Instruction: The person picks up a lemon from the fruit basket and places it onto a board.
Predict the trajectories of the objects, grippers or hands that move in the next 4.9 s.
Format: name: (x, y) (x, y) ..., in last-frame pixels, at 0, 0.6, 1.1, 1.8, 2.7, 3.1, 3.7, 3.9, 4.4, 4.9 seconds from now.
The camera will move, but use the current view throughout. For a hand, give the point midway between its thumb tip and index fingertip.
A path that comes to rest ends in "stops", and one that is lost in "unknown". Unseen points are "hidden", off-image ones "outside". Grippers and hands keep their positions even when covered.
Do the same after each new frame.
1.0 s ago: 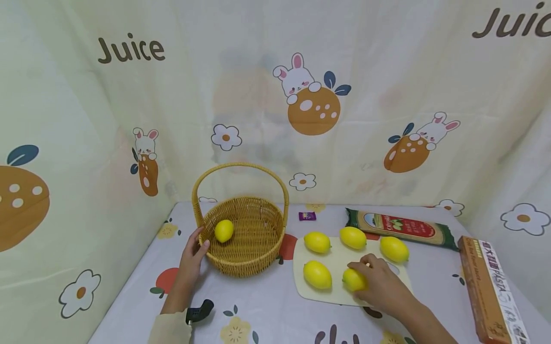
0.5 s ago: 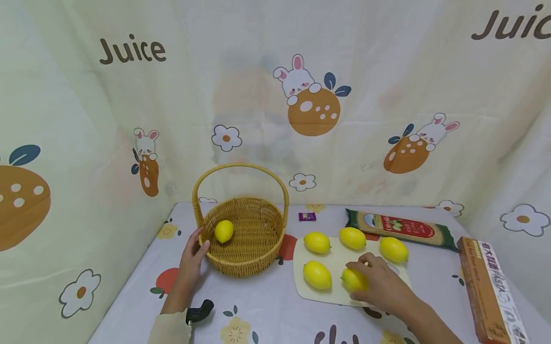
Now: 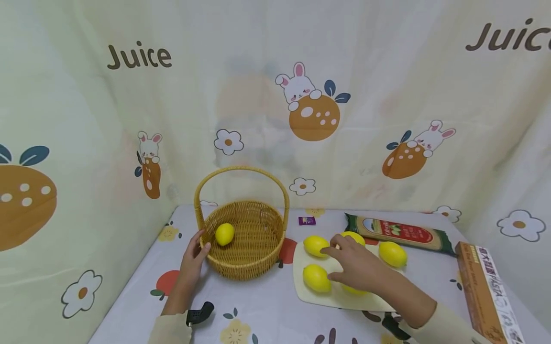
yellow lemon: (225, 234) (225, 234) (225, 234) (225, 234) (220, 236) (225, 236) (226, 238) (229, 240) (233, 238) (244, 234)
right hand: (331, 262) (272, 246) (247, 241) (243, 241) (237, 241) (236, 240) (237, 238) (235, 239) (237, 234) (247, 231)

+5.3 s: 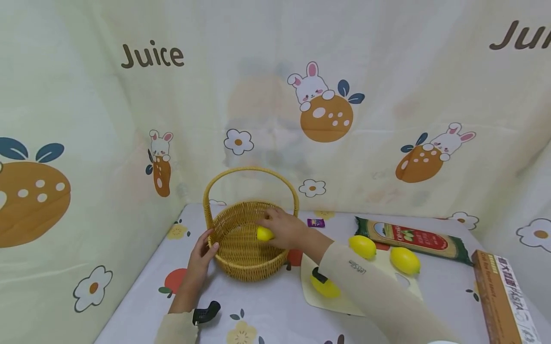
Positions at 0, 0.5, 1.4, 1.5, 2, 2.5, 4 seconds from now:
yellow lemon: (266, 232) (272, 235) (306, 239) (311, 241) (334, 247) (358, 253) (414, 294)
right hand: (268, 231) (276, 233) (308, 240) (313, 242) (335, 247) (359, 253) (410, 293)

